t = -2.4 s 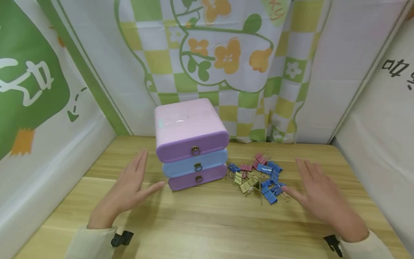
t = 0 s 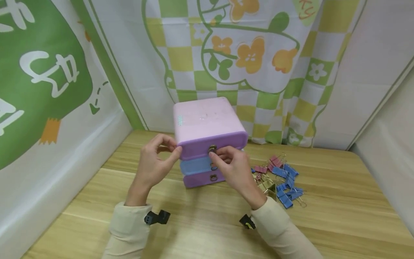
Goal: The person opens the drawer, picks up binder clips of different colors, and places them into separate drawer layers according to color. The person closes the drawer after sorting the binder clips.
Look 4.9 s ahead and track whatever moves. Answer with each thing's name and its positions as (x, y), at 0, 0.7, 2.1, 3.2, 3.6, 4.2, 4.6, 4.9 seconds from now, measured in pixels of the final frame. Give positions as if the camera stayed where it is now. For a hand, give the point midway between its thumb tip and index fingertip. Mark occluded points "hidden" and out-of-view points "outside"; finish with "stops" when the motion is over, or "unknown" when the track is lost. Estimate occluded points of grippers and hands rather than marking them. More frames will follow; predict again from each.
purple drawer with ring pull: (212, 146) (212, 147) (213, 147) (218, 156) stops
left hand: (174, 147) (186, 149) stops
right hand: (206, 155) (207, 155) (211, 156) (222, 176) (223, 176) (246, 171) (251, 172) (249, 175)

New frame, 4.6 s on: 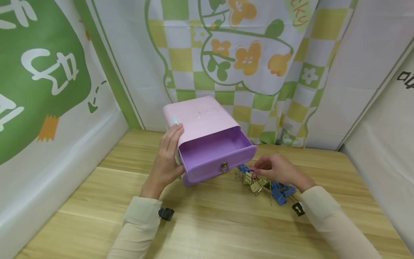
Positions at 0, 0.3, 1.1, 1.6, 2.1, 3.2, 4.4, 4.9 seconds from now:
yellow binder clip: (256, 187) (256, 187) (259, 193) (250, 204) (245, 205) (251, 181) (251, 183) (258, 166)
right hand: (247, 170) (245, 173) (250, 185) (246, 197) (243, 197) (251, 174) (251, 177) (258, 161)

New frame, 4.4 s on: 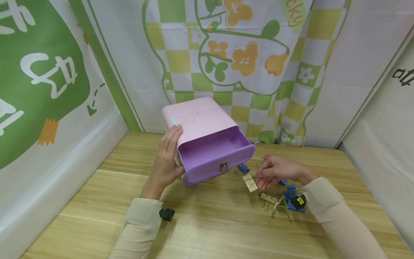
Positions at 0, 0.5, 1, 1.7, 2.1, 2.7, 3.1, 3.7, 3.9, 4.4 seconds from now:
yellow binder clip: (250, 183) (257, 166) (264, 140) (230, 124) (206, 144) (192, 159) stops
right hand: (250, 177) (256, 160) (265, 136) (232, 120) (208, 138) (194, 155) (191, 159) (210, 133) (220, 124) (249, 126)

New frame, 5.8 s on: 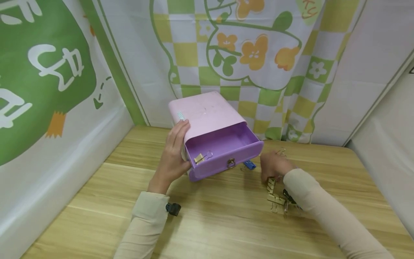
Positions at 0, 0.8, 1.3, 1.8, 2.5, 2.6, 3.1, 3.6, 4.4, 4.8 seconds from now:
yellow binder clip: (270, 186) (253, 179) (250, 184) (258, 159) (252, 124) (246, 127) (224, 147) (212, 155) stops
right hand: (259, 177) (253, 174) (247, 179) (257, 153) (253, 122) (248, 124) (225, 141) (212, 152) (230, 130) (254, 141)

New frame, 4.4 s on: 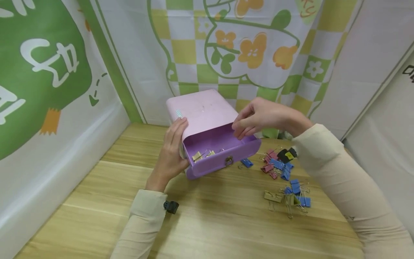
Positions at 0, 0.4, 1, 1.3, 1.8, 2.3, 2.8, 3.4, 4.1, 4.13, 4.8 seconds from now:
yellow binder clip: (273, 196) (273, 196) (273, 196) (271, 195) (263, 198) (256, 207) (252, 203) (266, 172) (271, 133) (270, 131) (235, 130)
right hand: (228, 129) (252, 140) (269, 199) (267, 197) (262, 200) (253, 199) (254, 195) (267, 168) (272, 129) (271, 128) (239, 124)

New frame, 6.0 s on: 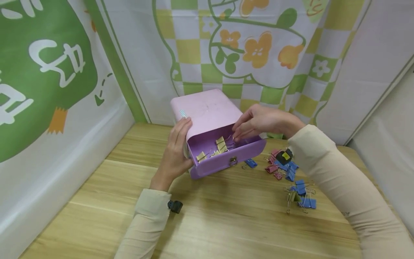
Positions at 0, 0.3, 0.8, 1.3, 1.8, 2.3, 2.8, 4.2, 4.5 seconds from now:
yellow binder clip: (293, 196) (293, 196) (293, 196) (293, 196) (292, 196) (289, 193) (276, 189) (276, 130) (261, 123)
right hand: (229, 130) (241, 126) (267, 139) (274, 184) (282, 208) (283, 205) (276, 190) (282, 124) (267, 115)

